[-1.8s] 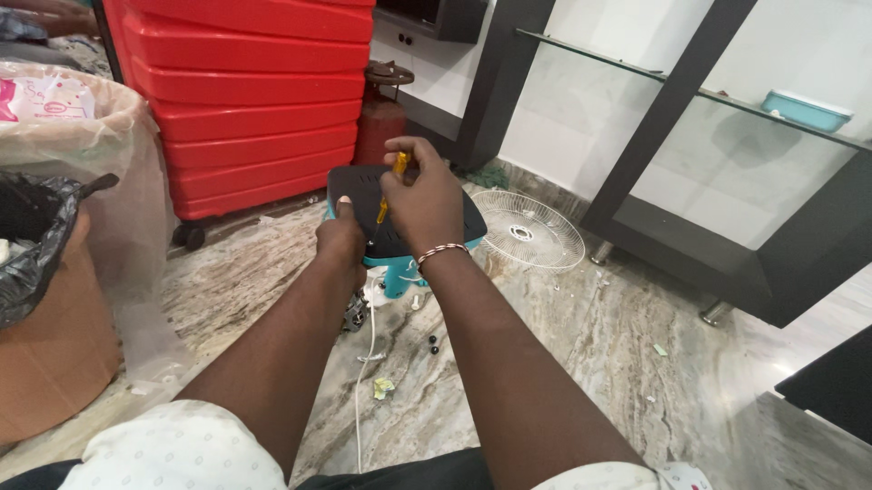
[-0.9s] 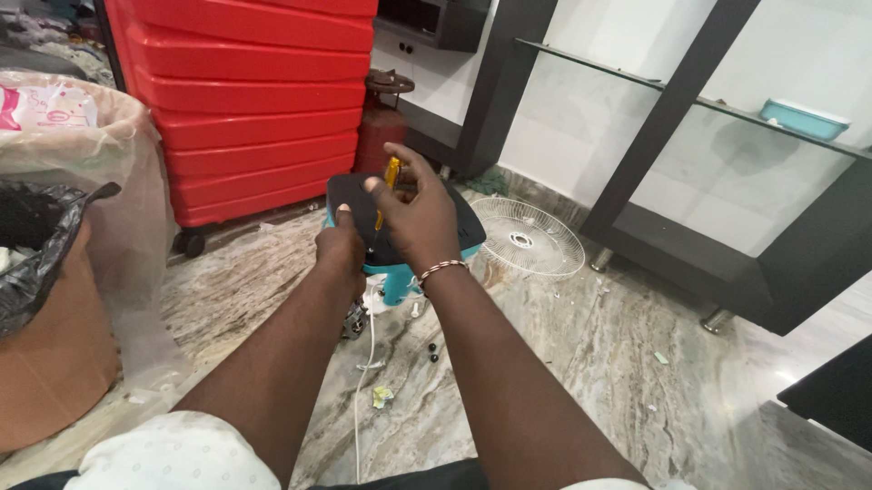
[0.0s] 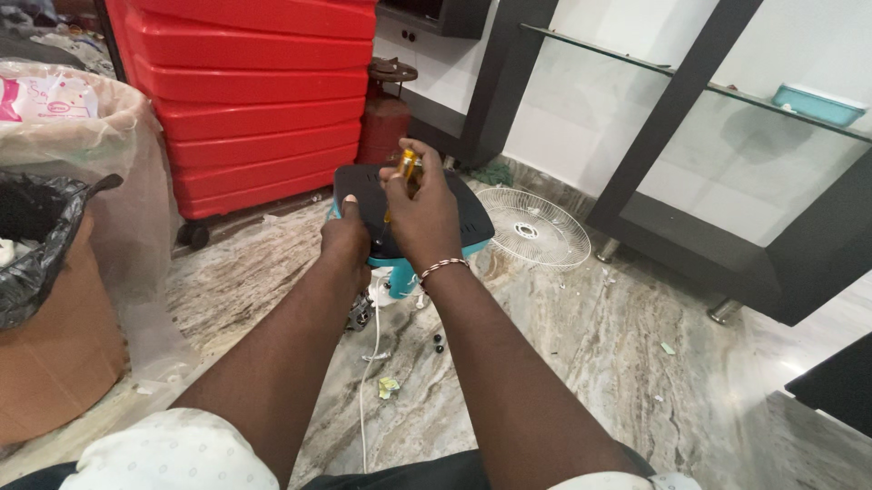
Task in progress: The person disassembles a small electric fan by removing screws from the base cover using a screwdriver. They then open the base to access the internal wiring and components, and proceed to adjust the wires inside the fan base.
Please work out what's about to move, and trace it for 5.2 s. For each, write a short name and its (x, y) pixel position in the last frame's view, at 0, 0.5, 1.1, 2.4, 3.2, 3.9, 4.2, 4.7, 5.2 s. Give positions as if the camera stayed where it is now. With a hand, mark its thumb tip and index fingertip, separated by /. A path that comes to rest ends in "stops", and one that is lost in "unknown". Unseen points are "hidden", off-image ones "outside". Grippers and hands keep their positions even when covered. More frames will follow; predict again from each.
yellow-handled screwdriver: (402, 177) (394, 226) (380, 229) (399, 229) (460, 254) (447, 335) (441, 343) hidden hidden
black vented base cover: (411, 208) (409, 204) (413, 206) (389, 205) (361, 229) (360, 218) (364, 230) (376, 243) (371, 248)
teal fan base: (403, 267) (397, 278) (398, 280) (381, 263) (371, 290) (359, 284) (362, 297) hidden hidden
black rubber foot with screw: (376, 245) hidden hidden hidden hidden hidden hidden (420, 354) (420, 354)
black rubber foot with screw: hidden hidden hidden hidden (418, 184) (415, 171) (417, 181) (435, 200) (443, 213)
left hand: (347, 195)/(362, 219) (343, 196)/(363, 218) (345, 199)/(362, 222) (318, 187)/(340, 208) (303, 224)/(297, 245) (298, 215)/(298, 228) (306, 224)/(305, 239) (314, 232)/(310, 247) (309, 228)/(314, 238)
right hand: (389, 175)/(403, 141) (368, 241)/(390, 230) (368, 250)/(380, 237) (377, 250)/(379, 240) (437, 263)/(439, 252) (436, 350)/(442, 346) (435, 354)/(440, 347) (443, 338)/(447, 333) (460, 216)/(440, 228)

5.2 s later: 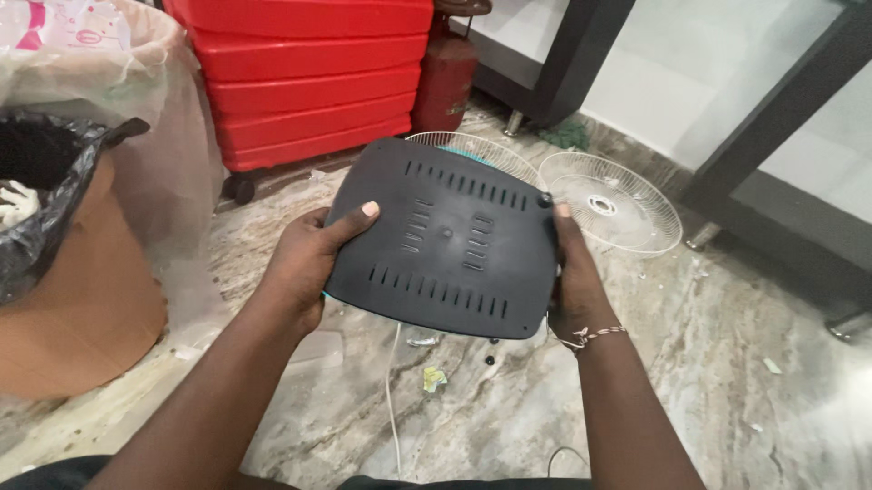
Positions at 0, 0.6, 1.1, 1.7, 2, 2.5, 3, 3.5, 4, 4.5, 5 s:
yellow-handled screwdriver: hidden (513, 178) (492, 160) (494, 136) (465, 92) (466, 73) (474, 72) (480, 62) (466, 55) (492, 59) (484, 60)
black vented base cover: (444, 237) (400, 222) (401, 255) (389, 279) (398, 279) (415, 253) (425, 246) (433, 241) (435, 245) (435, 235) (442, 239)
black rubber foot with screw: (545, 200) (474, 140) (438, 137) (385, 150) (398, 147) (426, 127) (437, 121) (444, 123) (448, 121) (451, 120) (453, 116)
left hand: (370, 208)/(374, 218) (330, 217)/(316, 222) (389, 194)/(356, 184) (391, 193)/(367, 145) (404, 189)/(395, 130) (425, 161)/(420, 115) (438, 159)/(430, 119) (446, 157)/(435, 121) (446, 142)/(441, 125) (448, 143)/(440, 117) (461, 138)/(449, 136)
right hand: (568, 206)/(529, 214) (486, 166)/(509, 186) (456, 163)/(483, 178) (465, 130)/(485, 123) (448, 79)/(461, 61) (459, 59)/(466, 38) (460, 64)/(471, 44) (471, 56)/(488, 17) (442, 48)/(469, 33) (473, 64)/(510, 18) (467, 49)/(492, 15)

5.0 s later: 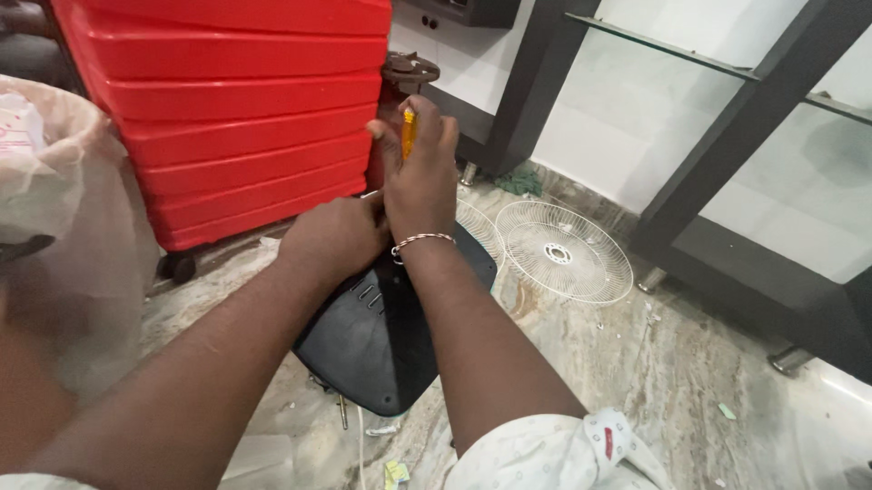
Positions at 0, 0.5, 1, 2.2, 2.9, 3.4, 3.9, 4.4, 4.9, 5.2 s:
yellow-handled screwdriver: (407, 137) (413, 118) (418, 137) (405, 131) (410, 139) (417, 143) (418, 142) (432, 150) (453, 146) (482, 173)
black vented base cover: (383, 317) (390, 313) (377, 286) (377, 299) (373, 298) (384, 298) (392, 300) (391, 301) (415, 321) (415, 322)
black rubber foot with screw: (384, 189) (386, 185) (387, 181) (384, 190) (379, 187) (389, 191) (399, 193) (398, 194) (435, 215) (437, 218)
left hand: (393, 212)/(384, 208) (401, 216)/(389, 217) (381, 199)/(374, 179) (377, 213)/(372, 192) (372, 213)/(367, 187) (385, 218)/(379, 186) (393, 219)/(389, 188) (393, 222)/(387, 190) (428, 240)/(423, 220) (430, 241)/(426, 215)
right hand: (388, 128)/(411, 94) (393, 121)/(410, 82) (424, 122)/(429, 94) (395, 131)/(395, 82) (406, 137)/(403, 105) (407, 129)/(422, 108) (412, 139)/(406, 109) (413, 146)/(429, 126) (438, 160)/(453, 111) (474, 170)/(503, 133)

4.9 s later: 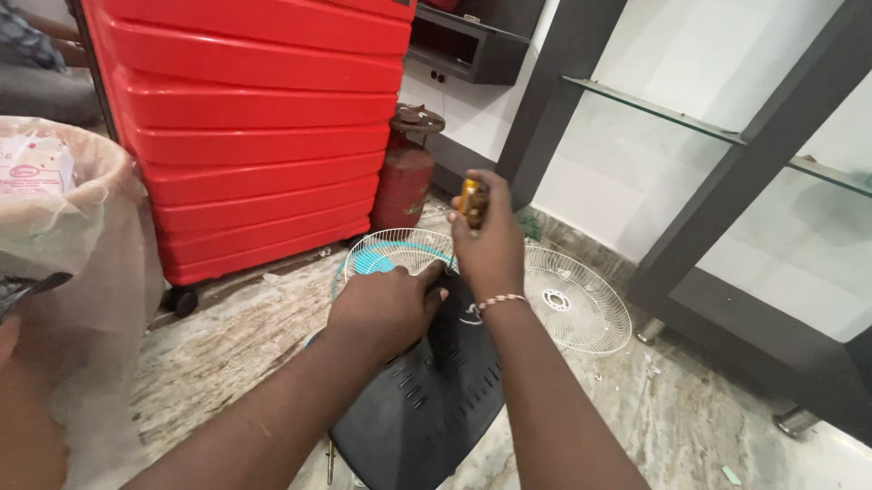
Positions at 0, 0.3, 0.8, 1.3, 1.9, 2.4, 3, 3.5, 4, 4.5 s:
yellow-handled screwdriver: (467, 207) (494, 232) (500, 240) (504, 253) (498, 252) (490, 241) (485, 241) (477, 234) stops
right hand: (453, 218)/(469, 175) (486, 229)/(515, 197) (493, 227)/(522, 205) (490, 244)/(532, 225) (482, 237)/(531, 234) (475, 236)/(512, 217) (475, 237)/(501, 207) (471, 228)/(493, 197) (457, 217)/(478, 195) (465, 223)/(479, 197)

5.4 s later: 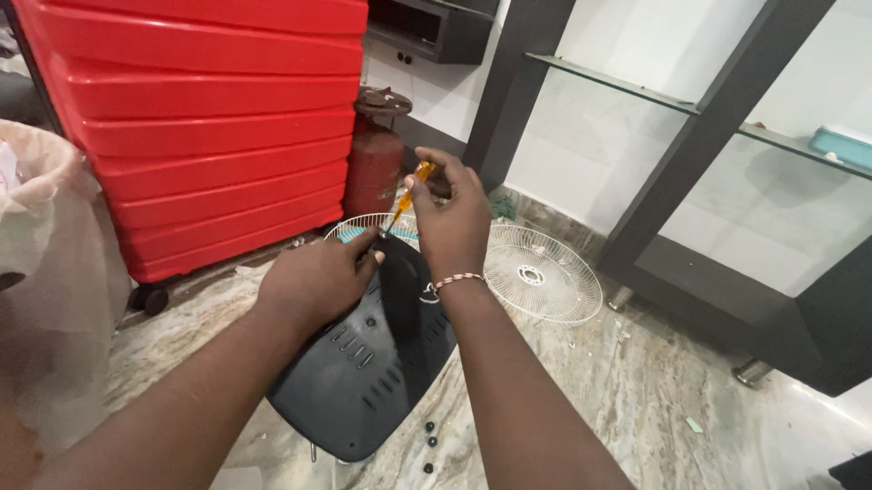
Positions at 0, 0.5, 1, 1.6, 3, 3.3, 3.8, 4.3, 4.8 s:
yellow-handled screwdriver: (410, 195) (410, 195) (413, 195) (414, 195) (410, 198) (414, 203) (416, 202) (457, 204) (404, 238)
right hand: (407, 181)/(424, 151) (403, 176)/(420, 160) (414, 186)/(424, 160) (415, 184)/(427, 158) (412, 186)/(422, 160) (409, 188)/(424, 170) (410, 192)/(427, 165) (433, 195)/(452, 171) (385, 242)/(398, 236)

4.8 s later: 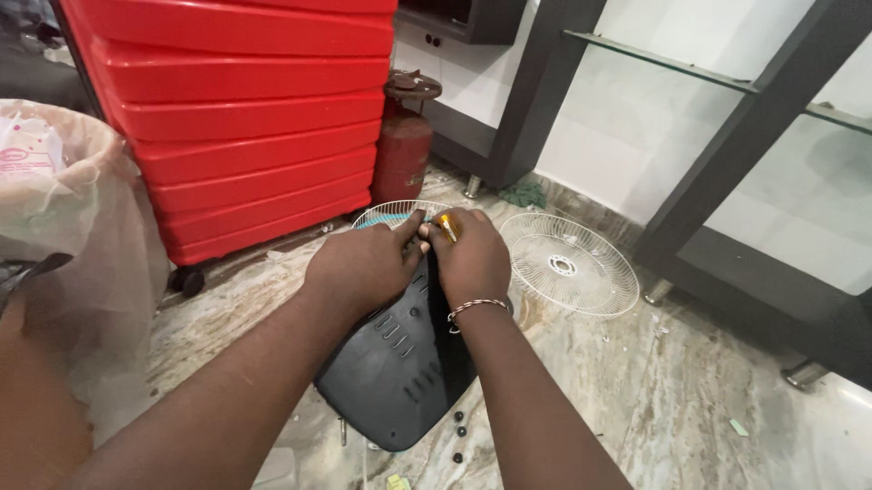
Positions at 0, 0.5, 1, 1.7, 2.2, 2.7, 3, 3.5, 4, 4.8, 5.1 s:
yellow-handled screwdriver: (447, 226) (441, 219) (548, 273) (504, 408) (482, 416) (477, 383) (464, 370) (451, 369) (459, 357) (445, 347) (451, 338)
black vented base cover: (405, 336) (407, 330) (438, 337) (422, 425) (359, 441) (354, 433) (345, 414) (349, 389) (367, 317) (352, 305) (341, 298)
teal fan base: hidden hidden hidden (397, 352) (352, 375) (339, 361) (332, 338) (339, 302) (272, 380) (306, 386) (314, 389)
black rubber foot with screw: (426, 230) (470, 253) (509, 273) hidden hidden hidden hidden hidden hidden hidden hidden
left hand: (416, 249)/(417, 212) (417, 244)/(416, 213) (451, 257)/(445, 228) (469, 392)/(433, 343) (414, 419)/(385, 367) (407, 404)/(366, 365) (393, 383)/(352, 341) (340, 338)/(306, 311) (256, 335)/(308, 330) (234, 313)/(304, 301) (200, 302)/(258, 284)
right hand: (427, 230)/(441, 223) (426, 224)/(443, 211) (507, 273)/(518, 270) (494, 420)/(500, 413) (480, 434)/(482, 418) (467, 387)/(466, 391) (448, 351)/(435, 384) (426, 351)/(430, 380) (443, 332)/(431, 366) (419, 331)/(429, 359) (419, 322)/(437, 357)

